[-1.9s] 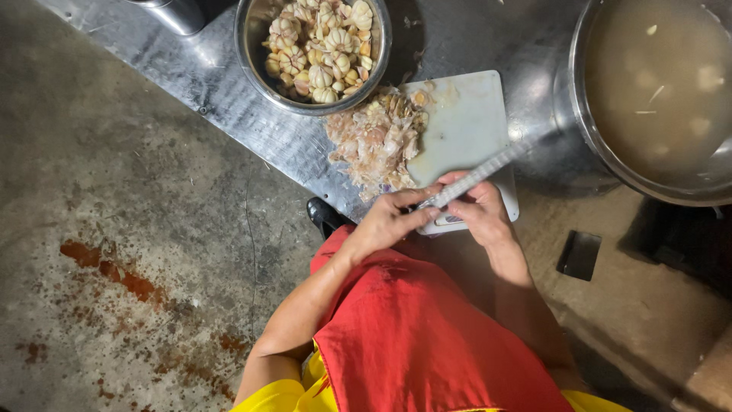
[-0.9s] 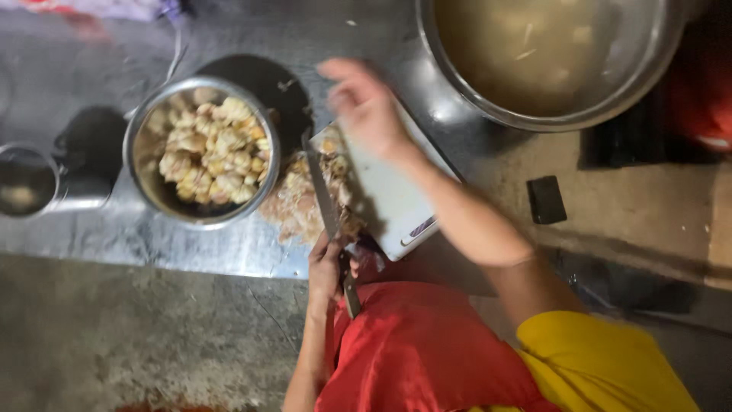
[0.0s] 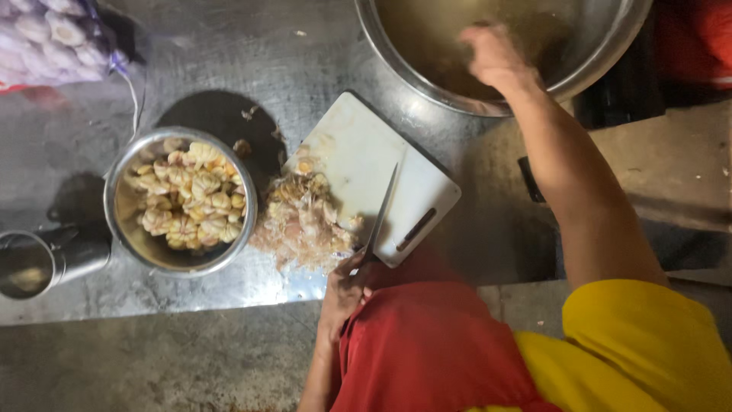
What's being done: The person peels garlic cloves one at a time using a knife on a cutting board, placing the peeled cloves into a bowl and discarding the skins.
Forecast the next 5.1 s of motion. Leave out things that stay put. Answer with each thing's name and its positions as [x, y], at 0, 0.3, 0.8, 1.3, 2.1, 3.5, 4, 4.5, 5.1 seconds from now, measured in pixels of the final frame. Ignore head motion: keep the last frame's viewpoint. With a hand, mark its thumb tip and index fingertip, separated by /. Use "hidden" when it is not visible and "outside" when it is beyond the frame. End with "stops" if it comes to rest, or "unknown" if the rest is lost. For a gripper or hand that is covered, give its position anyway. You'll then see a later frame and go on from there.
long kitchen knife: [373, 240] [372, 247] [319, 252] [335, 230] [329, 232] [343, 219] [342, 207] [349, 198] [349, 197]
garlic bulb: hidden hidden [362, 177] [362, 189] [366, 178] [348, 182] stops
left hand: [366, 269]/[366, 253] [365, 267]/[366, 252] [325, 276]/[325, 257] [336, 265]/[331, 250] [338, 264]/[335, 249] [341, 258]/[337, 249] [342, 237]/[335, 228] [346, 216]/[351, 221] [348, 222]/[346, 215]
right hand: [476, 64]/[463, 39] [473, 62]/[446, 34] [376, 182]/[362, 160] [364, 199]/[363, 174] [369, 191]/[366, 165] [353, 188]/[350, 172] stops

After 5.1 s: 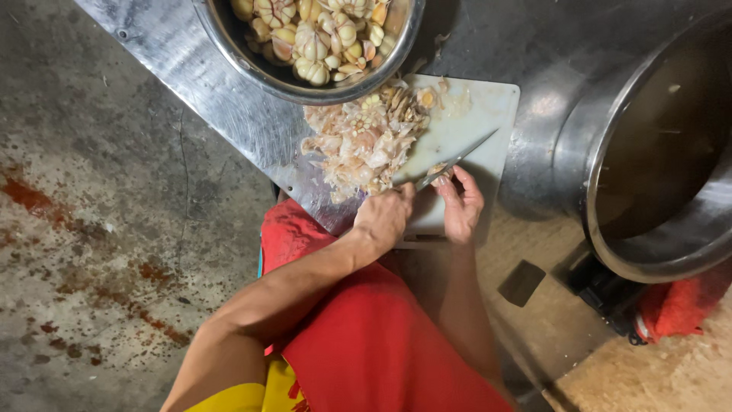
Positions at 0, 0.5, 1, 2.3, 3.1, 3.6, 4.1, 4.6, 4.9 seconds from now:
long kitchen knife: [423, 183] [387, 203] [419, 198] [436, 232] [394, 226] [390, 206] [450, 247] [414, 245] [405, 233]
garlic bulb: [439, 173] [447, 175] [447, 209] [453, 228] [454, 223] [446, 224] [443, 226] [439, 228] [436, 217]
left hand: [401, 201]/[402, 193] [360, 228]/[362, 214] [388, 237]/[400, 194] [424, 235]/[436, 233] [398, 219]/[416, 219] [391, 208]/[405, 210] [428, 276]/[437, 232] [415, 260]/[430, 229] [404, 239]/[420, 214]
right hand: [443, 181]/[449, 164] [444, 175]/[451, 166] [457, 220]/[459, 194] [430, 237]/[454, 212] [438, 222]/[450, 201] [450, 225]/[446, 211] [447, 216]/[439, 201] [443, 224]/[435, 207] [436, 209]/[432, 195]

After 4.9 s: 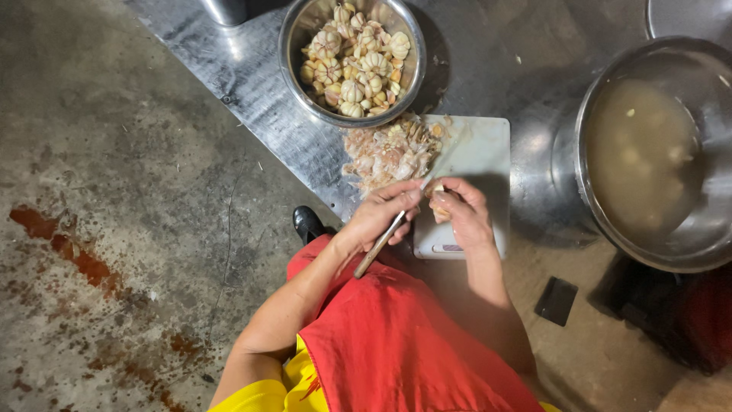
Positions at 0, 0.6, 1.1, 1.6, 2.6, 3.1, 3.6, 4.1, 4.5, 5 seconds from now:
long kitchen knife: [416, 197] [397, 198] [421, 174] [467, 183] [433, 188] [463, 196] [463, 194] [426, 186] [442, 192] [460, 194]
garlic bulb: [440, 204] [420, 106] [453, 180] [454, 187] [460, 192] [463, 202] [465, 205] [451, 200] [471, 191] [464, 192]
left hand: [415, 195]/[426, 186] [397, 191]/[404, 185] [413, 190]/[410, 171] [454, 213]/[445, 178] [431, 195]/[438, 178] [451, 218]/[450, 185] [445, 218]/[446, 189] [414, 182]/[425, 197] [434, 205]/[433, 179] [447, 218]/[444, 185]
right hand: [439, 195]/[436, 187] [431, 81]/[421, 68] [459, 194]/[456, 166] [457, 197]/[468, 174] [449, 199]/[454, 180] [447, 209]/[455, 183] [447, 210]/[453, 187] [448, 210]/[449, 195] [457, 196]/[466, 173] [456, 198]/[463, 178]

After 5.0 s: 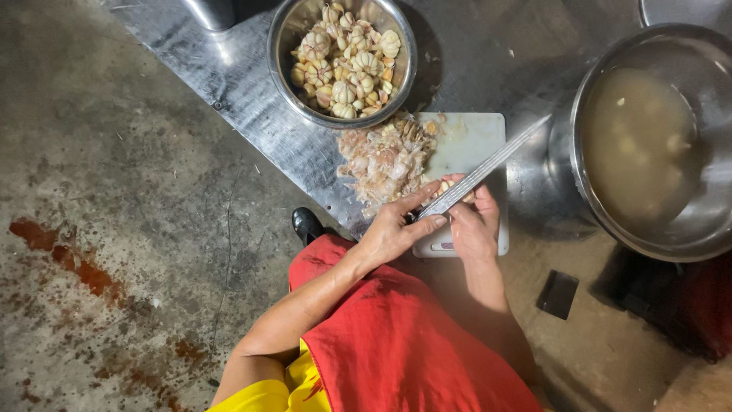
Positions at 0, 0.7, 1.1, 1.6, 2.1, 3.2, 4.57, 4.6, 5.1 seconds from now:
long kitchen knife: [453, 196] [413, 193] [399, 172] [367, 174] [345, 155] [427, 189] [439, 199] [433, 198] [432, 193]
garlic bulb: [457, 192] [448, 187] [433, 174] [414, 193] [416, 117] [440, 193] [452, 193] stops
left hand: [440, 221]/[437, 187] [415, 193]/[425, 184] [390, 182]/[400, 181] [359, 169]/[370, 185] [341, 173]/[359, 186] [425, 196]/[436, 181] [428, 214]/[436, 197] [425, 212]/[434, 198] [425, 208]/[422, 179]
right hand: [449, 200]/[456, 178] [446, 197]/[453, 176] [433, 180]/[435, 161] [416, 191]/[410, 182] [423, 108]/[415, 88] [446, 201]/[443, 177] [451, 206]/[454, 177] [451, 207]/[453, 177] [450, 199]/[456, 174]

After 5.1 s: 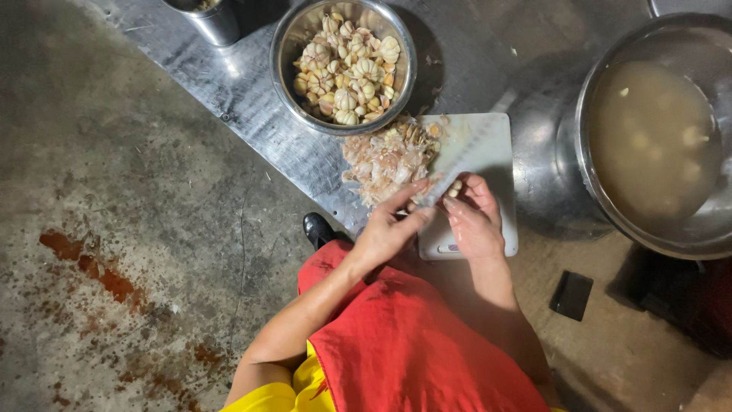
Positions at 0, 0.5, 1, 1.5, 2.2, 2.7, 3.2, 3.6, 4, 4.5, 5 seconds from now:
long kitchen knife: [432, 195] [447, 189] [422, 196] [416, 188] [461, 197] [456, 194] [390, 185] [388, 193] [414, 179] [456, 181] [411, 183]
garlic bulb: [453, 189] [453, 196] [435, 198] [435, 200] [448, 192] [443, 190] [438, 189] [419, 110] [439, 176] [440, 185] [441, 193]
left hand: [425, 209]/[423, 181] [437, 219]/[428, 183] [418, 202]/[430, 187] [412, 190]/[422, 179] [444, 225]/[441, 189] [438, 223]/[439, 195] [387, 184]/[398, 185] [387, 186]/[398, 193] [408, 192]/[408, 168] [438, 216]/[434, 183] [412, 190]/[414, 171]
right hand: [451, 200]/[457, 175] [443, 200]/[453, 185] [442, 204]/[440, 186] [448, 202]/[444, 187] [455, 199]/[456, 187] [448, 200]/[451, 186] [447, 194]/[448, 175] [435, 88]/[417, 85] [441, 187]/[441, 165] [438, 204]/[449, 174] [443, 209]/[447, 184]

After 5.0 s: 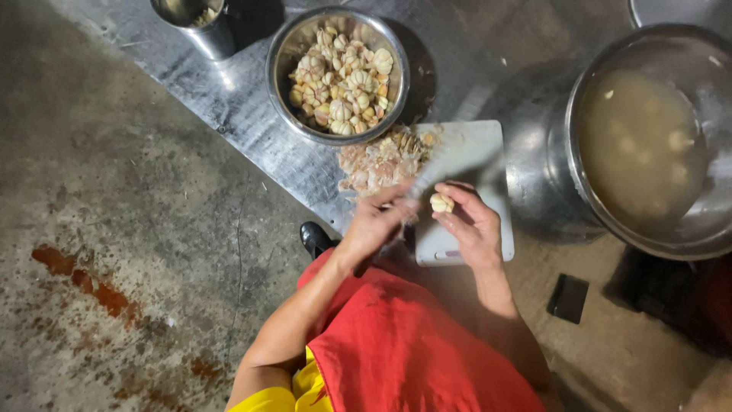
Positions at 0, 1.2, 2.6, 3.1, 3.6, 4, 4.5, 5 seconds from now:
long kitchen knife: [412, 192] [422, 207] [428, 197] [393, 193] [388, 204] [390, 199] [413, 244] [388, 221]
garlic bulb: [441, 203] [439, 208] [440, 207] [439, 164] hidden hidden hidden hidden
left hand: [412, 200]/[414, 181] [415, 213]/[428, 204] [415, 214]/[431, 200] [387, 191]/[398, 204] [387, 204]/[396, 199] [395, 213]/[391, 230] [413, 259]/[411, 254] [379, 239]/[377, 225]
right hand: [443, 217]/[447, 193] [436, 218]/[436, 197] [437, 218]/[439, 197] [435, 177]/[437, 153] [487, 162]/[494, 147] [610, 215]/[617, 206] [599, 212]/[618, 192] [620, 193]/[626, 180]

